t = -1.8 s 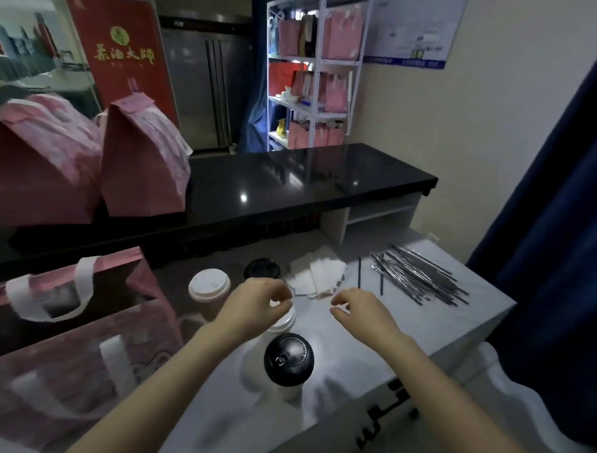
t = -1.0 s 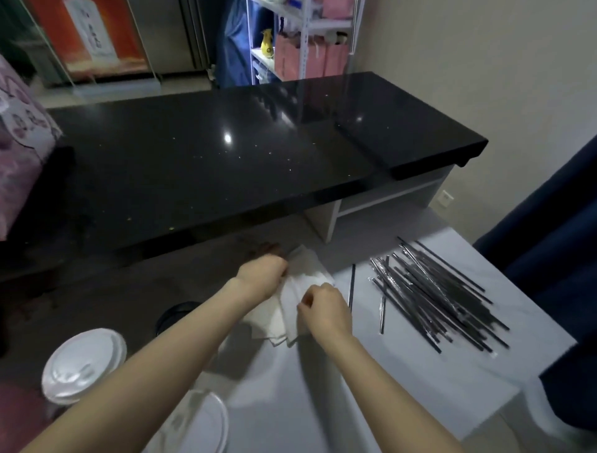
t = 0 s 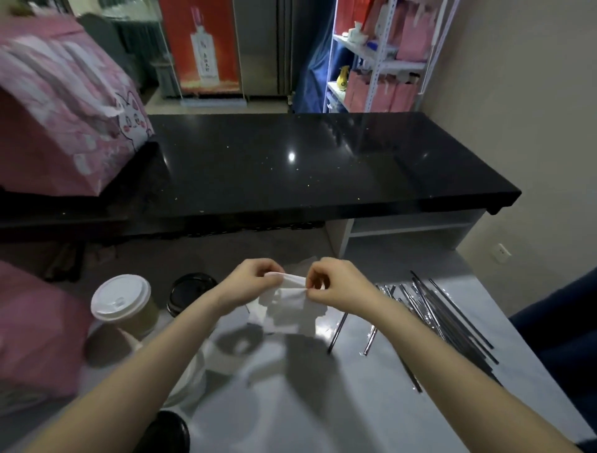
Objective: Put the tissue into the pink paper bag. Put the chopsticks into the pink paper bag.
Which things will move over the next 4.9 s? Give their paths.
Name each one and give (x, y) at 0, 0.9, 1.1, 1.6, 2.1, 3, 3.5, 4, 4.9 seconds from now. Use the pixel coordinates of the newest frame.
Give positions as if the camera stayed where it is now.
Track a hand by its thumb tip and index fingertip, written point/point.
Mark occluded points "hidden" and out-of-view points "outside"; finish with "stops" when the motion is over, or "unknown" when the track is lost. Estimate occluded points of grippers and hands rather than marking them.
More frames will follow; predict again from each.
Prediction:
white folded tissue: (290, 297) (126, 298) outside outside hidden hidden hidden hidden hidden
wrapped black chopsticks: (410, 338) (410, 338) hidden hidden hidden (398, 328) (404, 328) (250, 264) outside
left hand: (281, 277)/(286, 279) (107, 294)/(99, 284) outside outside outside (379, 327)/(390, 313) (384, 316)/(382, 310) (228, 267)/(234, 259) outside
right hand: (311, 292)/(308, 291) (160, 277)/(151, 268) outside outside outside (388, 345)/(407, 335) (411, 336)/(410, 335) (275, 267)/(265, 261) outside

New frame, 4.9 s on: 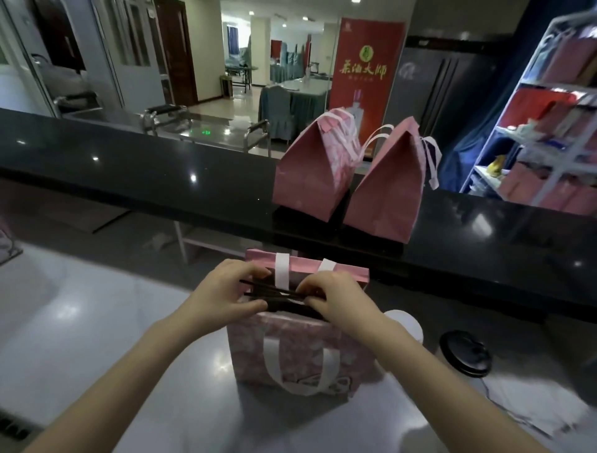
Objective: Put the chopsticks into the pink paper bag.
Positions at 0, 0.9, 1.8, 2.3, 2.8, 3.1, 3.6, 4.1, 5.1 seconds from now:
left hand: (265, 305)/(272, 276) (279, 306)/(283, 249) (284, 292)/(280, 253) (272, 287)/(265, 280) (266, 276)/(269, 273) (256, 286)/(258, 282) (268, 287)/(265, 281) (281, 288)/(282, 288) (260, 288)/(265, 276)
right hand: (309, 297)/(295, 292) (328, 288)/(324, 274) (319, 325)/(314, 269) (350, 305)/(337, 285) (354, 305)/(337, 294) (360, 305)/(359, 300) (356, 308)/(356, 300) (358, 303)/(344, 297) (360, 314)/(357, 298)

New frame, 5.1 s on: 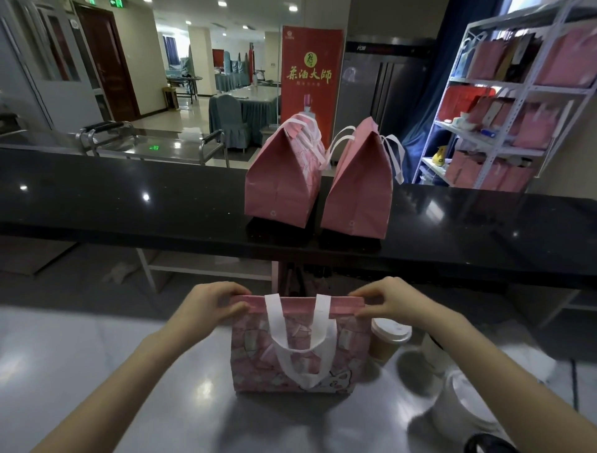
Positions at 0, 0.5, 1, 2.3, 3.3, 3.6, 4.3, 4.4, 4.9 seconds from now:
pink bag with white handles: (298, 346) (269, 346) (253, 340) (176, 411) (177, 186) (196, 173) (206, 168) stops
left hand: (247, 306)/(249, 293) (215, 318)/(207, 321) (216, 396)/(218, 327) outside/(124, 420) (150, 218)/(144, 172) (173, 197)/(166, 155) (171, 201)/(157, 160) (155, 207)/(143, 172) outside
right hand: (353, 316)/(347, 301) (322, 285)/(314, 279) (299, 341)/(307, 323) outside/(218, 405) (179, 225)/(198, 185) (203, 209)/(219, 175) (210, 203)/(228, 183) (200, 206)/(210, 186) (44, 279)/(33, 269)

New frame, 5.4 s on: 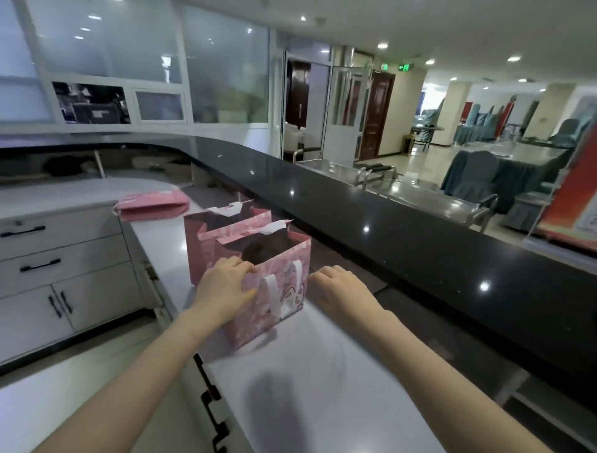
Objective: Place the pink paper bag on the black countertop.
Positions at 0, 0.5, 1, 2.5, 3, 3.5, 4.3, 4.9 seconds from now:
pink bag with white handles: (266, 287) (263, 287) (301, 303) outside outside outside outside outside
left hand: (258, 286)/(256, 273) (256, 267)/(254, 266) (282, 273)/(278, 271) outside outside outside outside outside
right hand: (316, 291)/(307, 278) (289, 264)/(277, 258) (322, 272)/(319, 273) outside unknown

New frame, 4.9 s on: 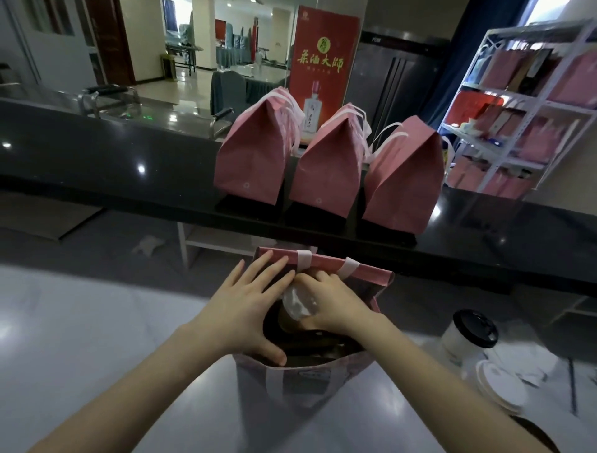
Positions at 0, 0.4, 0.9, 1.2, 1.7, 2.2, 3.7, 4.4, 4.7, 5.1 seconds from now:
pink bag with white handles: (312, 336) (307, 332) (308, 326) (303, 324) (298, 325) (280, 318) (306, 328) (316, 327) stops
brown cup with white lid: (298, 305) (285, 312) (286, 315) (280, 311) (313, 324) stops
white cup with white lid: (493, 388) (493, 388) (493, 388) (493, 388) (493, 388) (493, 388) (359, 296) (340, 324) (340, 319) (334, 324)
left hand: (288, 353)/(294, 263) (282, 356)/(283, 263) (278, 353)/(274, 262) (282, 350)/(278, 264) (298, 312)/(312, 256) (348, 314)/(351, 267) (324, 345)/(330, 262) (326, 367)/(330, 281) (329, 360)/(330, 275) (328, 354)/(331, 274)
right hand: (297, 320)/(290, 275) (285, 334)/(278, 286) (290, 331)/(277, 292) (286, 328)/(278, 291) (295, 302)/(292, 280) (464, 343)/(463, 324) (362, 303)/(335, 257) (340, 330)/(328, 292) (344, 326)/(332, 291) (335, 335)/(324, 298)

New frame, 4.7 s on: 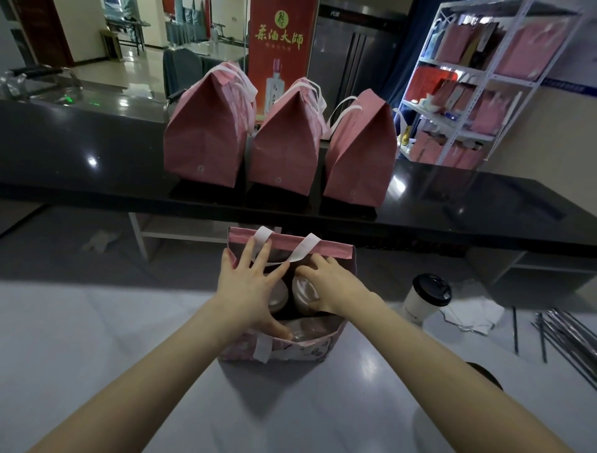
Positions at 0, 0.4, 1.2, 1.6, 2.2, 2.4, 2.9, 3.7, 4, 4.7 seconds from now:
pink bag with white handles: (285, 304) (283, 305) (282, 312) (286, 312) (287, 312) (271, 308) stops
white cup with white lid: (305, 293) (300, 299) (295, 314) (305, 295) stops
white folded tissue: hidden hidden (474, 305) (474, 305) (474, 305) (474, 305) (474, 305) (479, 305) (509, 292) (361, 224)
left hand: (295, 333)/(292, 252) (293, 328)/(293, 251) (272, 317)/(302, 253) (297, 287)/(299, 237) (312, 279)/(311, 231) (366, 261)/(357, 240) (504, 307)/(501, 302) (469, 309)/(467, 303) (496, 294)/(497, 290) (297, 265)/(304, 235)
right hand: (310, 300)/(297, 267) (302, 310)/(289, 275) (303, 321)/(288, 292) (307, 290)/(311, 280) (350, 297)/(343, 282) (386, 278)/(384, 270) (510, 309)/(504, 302) (479, 319)/(478, 313) (505, 303)/(511, 302) (373, 232)/(371, 222)

